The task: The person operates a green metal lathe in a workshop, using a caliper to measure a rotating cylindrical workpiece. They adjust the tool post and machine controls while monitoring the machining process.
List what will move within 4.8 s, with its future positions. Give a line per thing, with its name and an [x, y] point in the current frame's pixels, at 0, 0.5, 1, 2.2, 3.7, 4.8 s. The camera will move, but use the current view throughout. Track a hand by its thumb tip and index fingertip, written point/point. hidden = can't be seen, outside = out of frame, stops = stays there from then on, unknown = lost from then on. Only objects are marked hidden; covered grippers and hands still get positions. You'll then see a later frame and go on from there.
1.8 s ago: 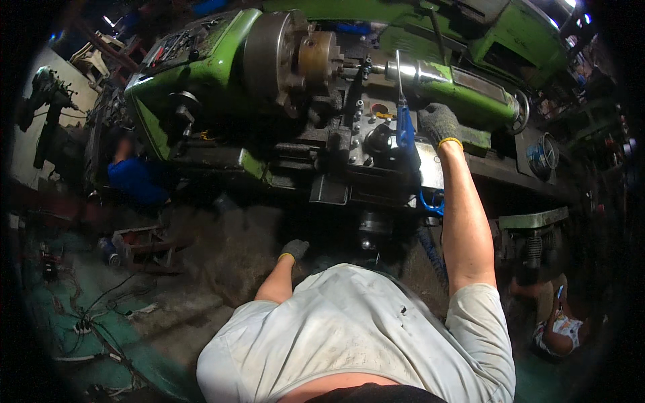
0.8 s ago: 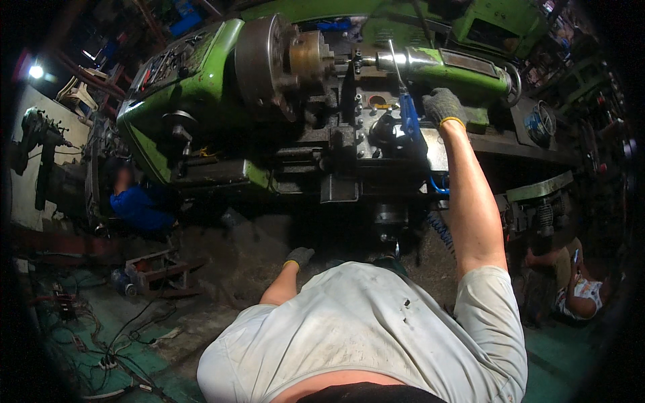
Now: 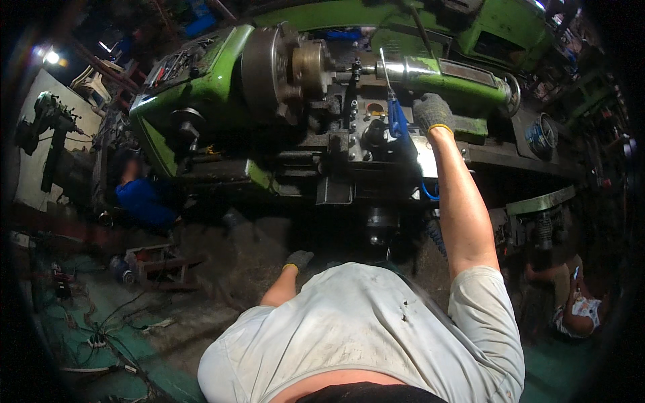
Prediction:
left hand: [312, 256]/[311, 255] [313, 261]/[315, 256] [301, 242]/[301, 244] [282, 199]/[280, 202] stops

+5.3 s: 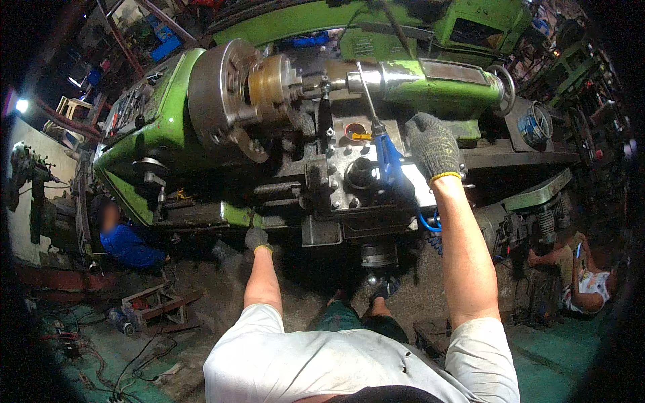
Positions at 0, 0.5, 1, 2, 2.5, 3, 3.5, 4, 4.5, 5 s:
blue air blow gun: [385, 153] [385, 153] [385, 153] [422, 66] [346, 93] [343, 99] [346, 101] [342, 95] [342, 99] [344, 101]
thin bent lathe control lever: [252, 219] [253, 217] [260, 231] stops
left hand: [263, 230]/[260, 232] [259, 227]/[255, 225] [276, 247]/[266, 242] [391, 183]/[374, 156] [379, 172]/[368, 151] stops
right hand: [411, 122]/[416, 122] [420, 117]/[420, 114] [399, 193]/[430, 144] [419, 71]/[408, 66] [340, 102]/[345, 92] [339, 109]/[337, 89] [339, 107]/[339, 91] [335, 104]/[334, 86] [338, 110]/[338, 90] [340, 112]/[343, 95]

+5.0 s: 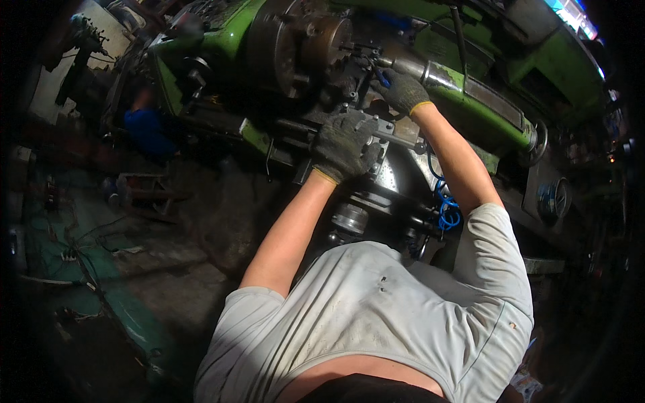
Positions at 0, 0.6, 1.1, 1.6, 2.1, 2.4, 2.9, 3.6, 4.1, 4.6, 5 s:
blue air blow gun: [381, 78] [393, 78] [393, 77] [389, 81] [382, 81] [382, 80] [382, 77] [394, 68] [383, 83] [375, 91] [374, 91]
right hand: [373, 85]/[384, 73] [381, 85]/[388, 68] [380, 84]/[388, 67] [377, 87]/[381, 68] [375, 87]/[380, 72] [373, 85]/[382, 69] [373, 82]/[382, 71] [379, 74]/[386, 74] [378, 92]/[385, 71] [375, 105]/[378, 76] [372, 108]/[377, 76]

